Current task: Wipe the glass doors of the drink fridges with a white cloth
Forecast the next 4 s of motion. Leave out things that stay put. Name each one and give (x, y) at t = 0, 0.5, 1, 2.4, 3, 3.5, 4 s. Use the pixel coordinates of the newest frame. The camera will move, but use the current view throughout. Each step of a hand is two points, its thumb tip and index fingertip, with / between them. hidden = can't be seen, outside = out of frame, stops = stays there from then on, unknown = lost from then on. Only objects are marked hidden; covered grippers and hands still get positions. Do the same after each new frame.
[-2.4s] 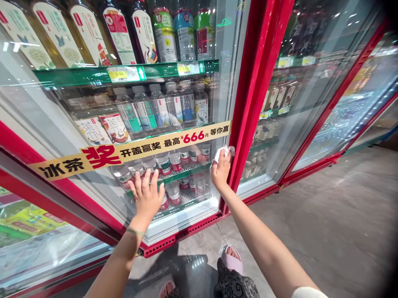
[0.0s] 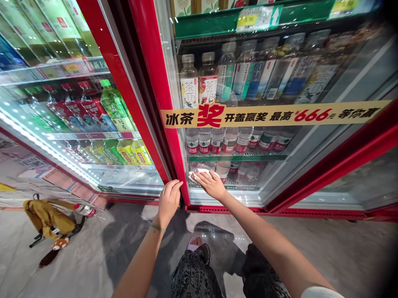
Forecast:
white cloth: (200, 175) (218, 181) (234, 178) (269, 180) (235, 181) (213, 187) (198, 185)
left hand: (176, 190)/(182, 182) (191, 186)/(196, 179) (208, 183)/(213, 177) (218, 188)/(215, 179) (203, 185)/(201, 178) (190, 183)/(193, 178) (175, 184)/(177, 178)
right hand: (203, 183)/(194, 178) (216, 185)/(208, 179) (232, 183)/(226, 176) (256, 183)/(270, 177) (226, 188)/(228, 178) (211, 192)/(203, 184) (200, 189)/(188, 186)

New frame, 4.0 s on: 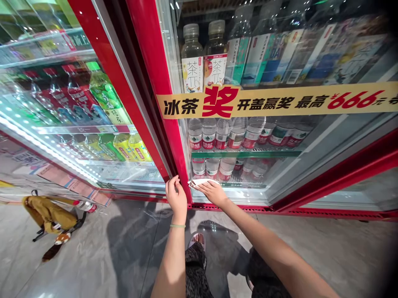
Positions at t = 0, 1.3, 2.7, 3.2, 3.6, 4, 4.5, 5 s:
white cloth: (200, 183) (199, 112) outside (368, 53) (349, 96) (377, 94) hidden hidden
left hand: (176, 182)/(178, 176) (178, 155)/(183, 145) (259, 114)/(280, 89) (224, 121)/(230, 94) (230, 126)/(238, 95) (310, 114)/(339, 85) unknown
right hand: (203, 187)/(190, 183) (201, 131)/(183, 119) (391, 90)/outside (312, 91)/(353, 40) (335, 117)/(324, 95) (374, 118)/(349, 105) unknown

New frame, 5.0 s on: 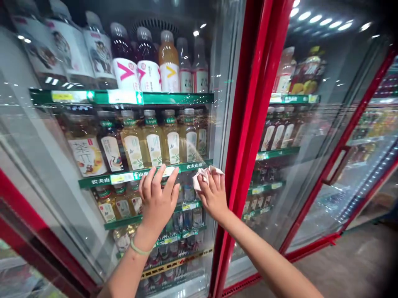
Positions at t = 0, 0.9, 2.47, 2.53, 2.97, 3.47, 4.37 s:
white cloth: (206, 177) (256, 154) hidden hidden hidden hidden outside
red-framed glass fridge door: (295, 149) (306, 139) outside outside outside outside outside
left hand: (176, 186)/(178, 170) (196, 184)/(198, 172) outside outside outside outside outside
right hand: (196, 195)/(193, 182) (245, 170)/(251, 152) unknown

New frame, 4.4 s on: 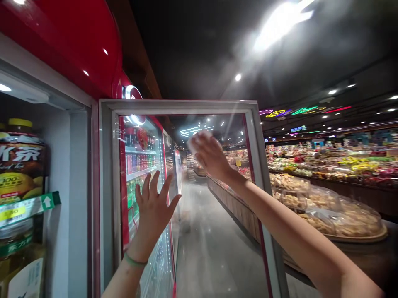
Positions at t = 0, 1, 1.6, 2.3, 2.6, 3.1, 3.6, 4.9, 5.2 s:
white cloth: (198, 143) (217, 124) (236, 123) (213, 125) (192, 123) (163, 124) (128, 120) (220, 131) (242, 159)
red-framed glass fridge door: (192, 219) (199, 210) (203, 210) (198, 211) (202, 210) (200, 206) (197, 205) (196, 219) (190, 216)
left hand: (177, 193)/(171, 175) (173, 184)/(171, 167) (175, 184)/(174, 167) (174, 185)/(172, 168) (166, 188)/(162, 170) (154, 190)/(147, 172) (152, 194)/(145, 177) (152, 195)/(144, 178) (160, 199)/(152, 181)
right hand: (201, 150)/(195, 135) (218, 130)/(215, 116) (230, 129)/(235, 113) (204, 138)/(204, 122) (183, 135)/(181, 118) (155, 139)/(147, 125) (132, 134)/(117, 125) (213, 150)/(208, 133) (233, 173)/(237, 158)

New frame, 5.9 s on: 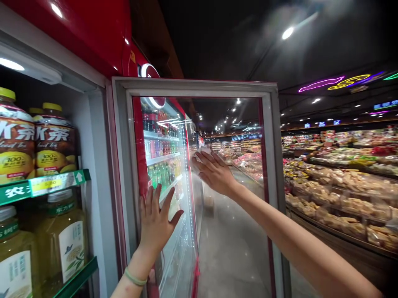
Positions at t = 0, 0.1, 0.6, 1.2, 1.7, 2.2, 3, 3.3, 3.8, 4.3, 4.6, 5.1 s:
white cloth: (202, 157) (208, 148) (169, 150) (150, 124) (140, 139) (144, 158) (151, 163) (170, 163) (202, 196) (253, 186) (257, 183) (259, 168)
red-framed glass fridge door: (204, 203) (203, 203) (203, 198) (207, 195) (209, 192) (210, 192) (214, 192) (213, 194) (209, 195) (203, 193) (202, 189) (201, 189)
left hand: (179, 207)/(173, 189) (180, 212)/(175, 193) (177, 218)/(174, 198) (179, 220)/(175, 198) (179, 221)/(175, 199) (178, 222)/(173, 205) (183, 241)/(178, 220) (183, 241)/(178, 221) (180, 242)/(178, 222) (179, 240)/(177, 222) (180, 239)/(175, 221) (180, 238)/(174, 220)
right hand: (205, 165)/(201, 150) (203, 164)/(198, 149) (173, 158)/(163, 144) (153, 138)/(137, 124) (148, 149)/(131, 136) (152, 168)/(136, 161) (154, 181)/(140, 171) (169, 184)/(155, 174) (204, 201)/(196, 189) (243, 203)/(248, 188) (250, 195)/(254, 180) (254, 180)/(259, 164)

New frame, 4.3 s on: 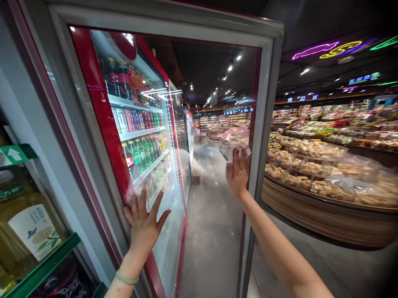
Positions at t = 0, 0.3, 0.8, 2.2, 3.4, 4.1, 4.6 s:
white cloth: (236, 155) (241, 152) (244, 137) (125, 175) (162, 205) (201, 197) (258, 189)
red-framed glass fridge door: (187, 166) (186, 162) (186, 162) (188, 166) (200, 159) stops
left hand: (164, 208)/(161, 193) (165, 208)/(159, 193) (164, 207)/(158, 192) (100, 172)/(106, 160) (143, 139)/(140, 112) (161, 203)/(160, 186) (172, 212)/(164, 195)
right hand: (226, 171)/(231, 158) (233, 164)/(238, 149) (238, 149)/(244, 133) (135, 186)/(112, 185) (164, 209)/(148, 203) (200, 201)/(193, 190) (238, 197)/(248, 183)

